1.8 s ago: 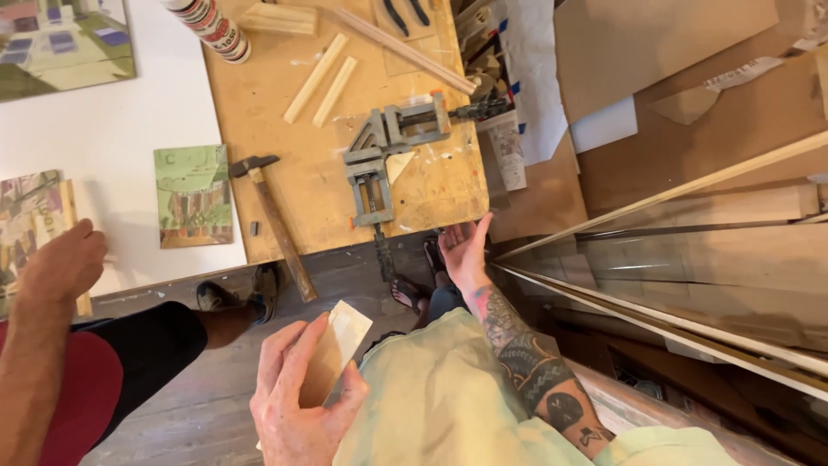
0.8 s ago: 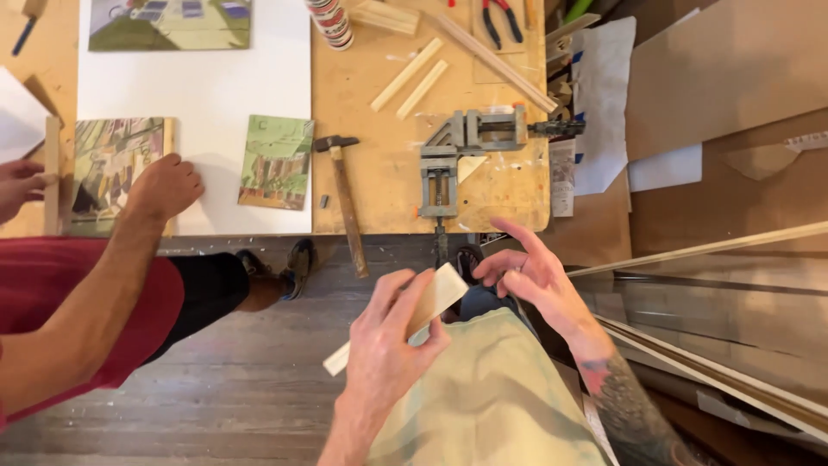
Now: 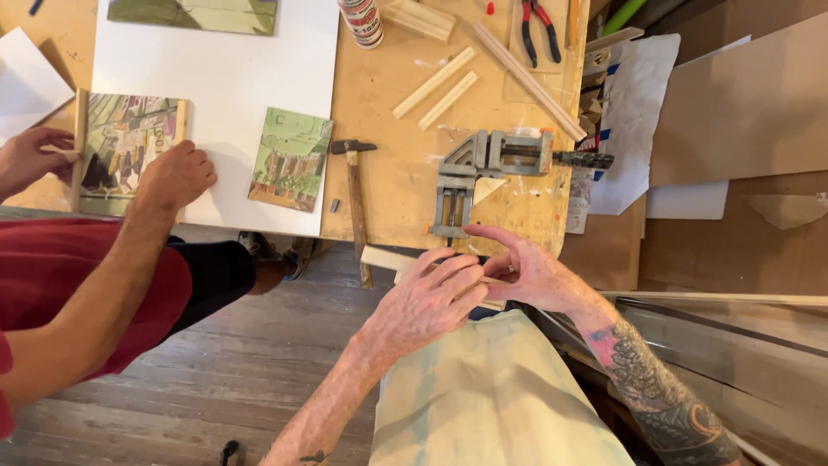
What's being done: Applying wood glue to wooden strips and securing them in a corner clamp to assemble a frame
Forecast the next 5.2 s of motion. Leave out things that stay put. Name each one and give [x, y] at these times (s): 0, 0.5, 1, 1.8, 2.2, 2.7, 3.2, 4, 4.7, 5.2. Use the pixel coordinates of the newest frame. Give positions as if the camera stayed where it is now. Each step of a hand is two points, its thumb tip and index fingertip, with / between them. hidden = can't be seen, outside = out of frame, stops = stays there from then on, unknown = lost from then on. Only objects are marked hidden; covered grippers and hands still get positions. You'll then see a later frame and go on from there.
longer pale mitered wooden strip: [433, 276] [461, 233] [478, 214] [498, 126] [495, 118] [486, 109] [485, 110] [483, 117] stops
shorter pale mitered wooden strip: hidden [487, 259] [486, 229] [439, 178] [440, 175] [439, 171] stops
left hand: [466, 299]/[473, 290] [484, 256]/[488, 255] [488, 223]/[494, 224] [429, 189]/[447, 173] [428, 179]/[444, 171] [426, 176]/[443, 166] [434, 185]/[449, 164] [440, 175]/[459, 168] [449, 171]/[461, 168] [452, 177]/[468, 169]
right hand: [476, 296]/[465, 229] [499, 270]/[473, 222] [484, 206]/[458, 192] [503, 130]/[515, 99] [497, 123]/[510, 95] [485, 112]/[499, 82] [482, 113]/[497, 80] [479, 120]/[495, 93] [483, 115]/[492, 88] [480, 116]/[487, 96]

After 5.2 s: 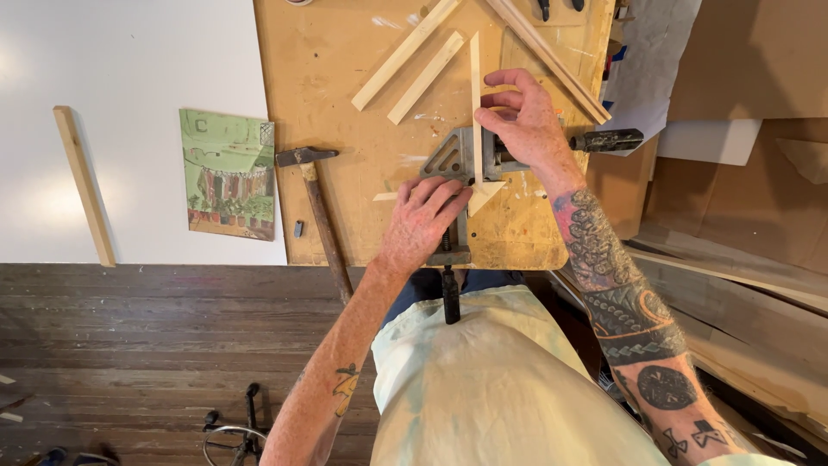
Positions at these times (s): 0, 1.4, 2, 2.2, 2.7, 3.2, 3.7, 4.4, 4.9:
longer pale mitered wooden strip: [476, 109] [488, 109] [489, 111] [495, 111] [490, 110] [493, 110] [488, 109] stops
shorter pale mitered wooden strip: [422, 194] [437, 189] stops
left hand: [446, 197]/[466, 190] [443, 197]/[486, 173] stops
right hand: [478, 115]/[486, 83] [504, 124]/[510, 98] [623, 166]/[627, 145] [632, 158]/[622, 148] [616, 173]/[625, 150] [623, 147]/[623, 169] [622, 159]/[615, 152] [621, 148]/[616, 160] [620, 145]/[616, 150]

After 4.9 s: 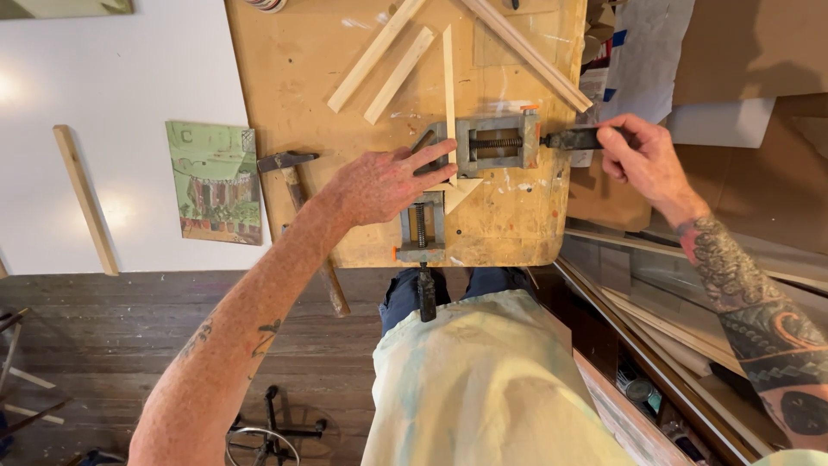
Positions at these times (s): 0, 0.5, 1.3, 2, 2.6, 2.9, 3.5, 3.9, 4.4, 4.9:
left hand: [411, 188]/[455, 167] [415, 187]/[457, 167] [408, 186]/[453, 168] [424, 195]/[458, 170] [427, 194]/[455, 171] [422, 193]/[431, 186] stops
right hand: [597, 134]/[593, 140] [586, 147]/[591, 130] [581, 163]/[590, 133] [593, 126]/[591, 151] [585, 163]/[594, 135] [499, 276]/[484, 282] [410, 300]/[435, 286] [421, 300]/[440, 291] [439, 292]/[422, 290] [430, 300]/[423, 302]

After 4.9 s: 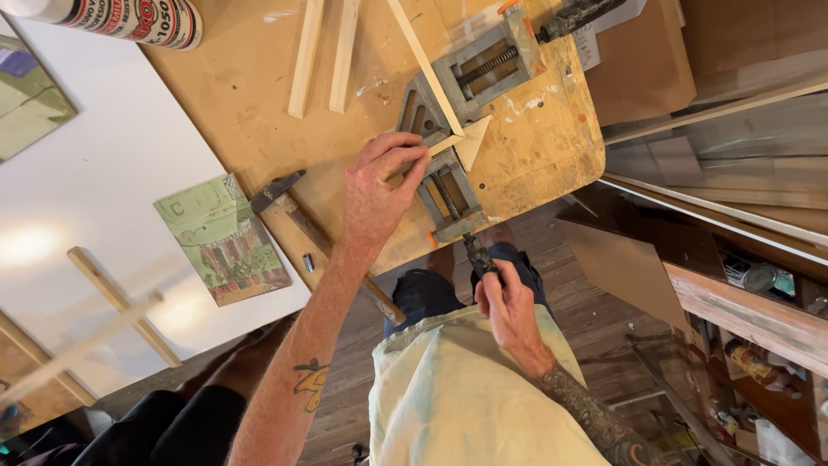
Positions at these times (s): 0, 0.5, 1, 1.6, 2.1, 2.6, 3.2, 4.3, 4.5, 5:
long darker wooden strip: outside outside outside outside outside outside outside outside outside [500, 112]
left hand: [425, 154]/[428, 149] [429, 158]/[429, 151] [438, 154]/[438, 147] [429, 155]/[430, 148] [428, 151]/[430, 146] [431, 152]/[432, 146] [447, 141]/[448, 131] [421, 80]/[396, 60] [413, 113]/[389, 94] [419, 174]/[403, 155]
right hand: [486, 272]/[479, 277] [491, 265]/[470, 263] [485, 160]/[489, 139] [450, 152]/[475, 122] [450, 151]/[478, 130] [454, 151]/[474, 131] [466, 139]/[463, 135] [477, 128]/[473, 117] [478, 12]/[492, 30] outside

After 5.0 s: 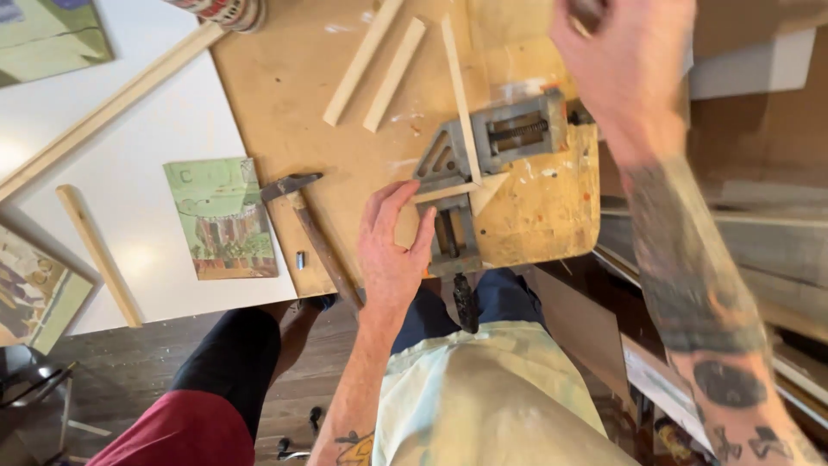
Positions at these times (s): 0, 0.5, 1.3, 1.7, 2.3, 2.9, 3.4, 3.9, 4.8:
long darker wooden strip: [531, 171] [503, 261] [492, 269] [487, 270] [484, 266] stops
left hand: [429, 209]/[419, 188] [473, 224]/[475, 209] [470, 222]/[475, 203] [461, 224]/[473, 208] [456, 214]/[465, 201] [453, 214]/[462, 200] [450, 192]/[459, 184] stops
right hand: [555, 10]/outside [519, 300]/[526, 282] [489, 294]/[498, 273] [489, 289]/[494, 271] [485, 280]/[491, 262] [484, 262]/[496, 246] [478, 237]/[485, 225] [474, 230]/[481, 209] [462, 201]/[472, 187]

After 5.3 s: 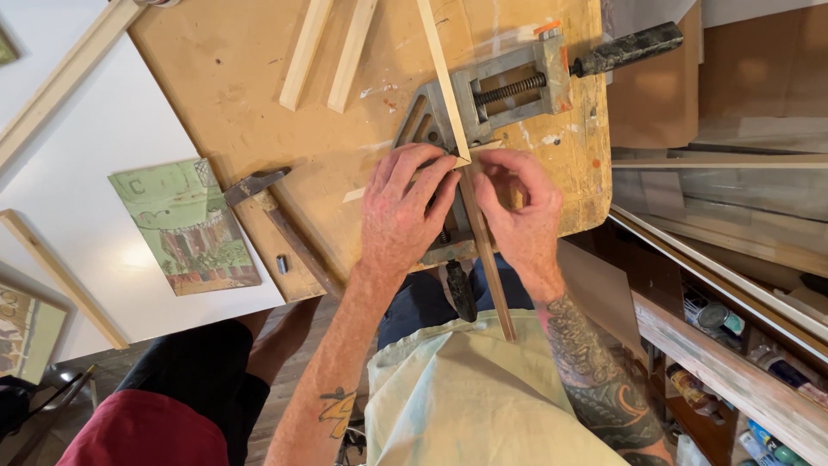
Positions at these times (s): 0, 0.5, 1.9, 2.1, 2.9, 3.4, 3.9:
left hand: [453, 167]/[454, 158] [459, 167]/[446, 145] [445, 160]/[454, 136] [451, 159]/[454, 144] [459, 157]/[456, 155] stops
right hand: [473, 173]/[479, 153] [491, 105]/[499, 99] [444, 50]/[450, 24] [442, 51]/[450, 28] [468, 153]/[464, 87] [464, 149]/[465, 99] [467, 148]/[465, 98]

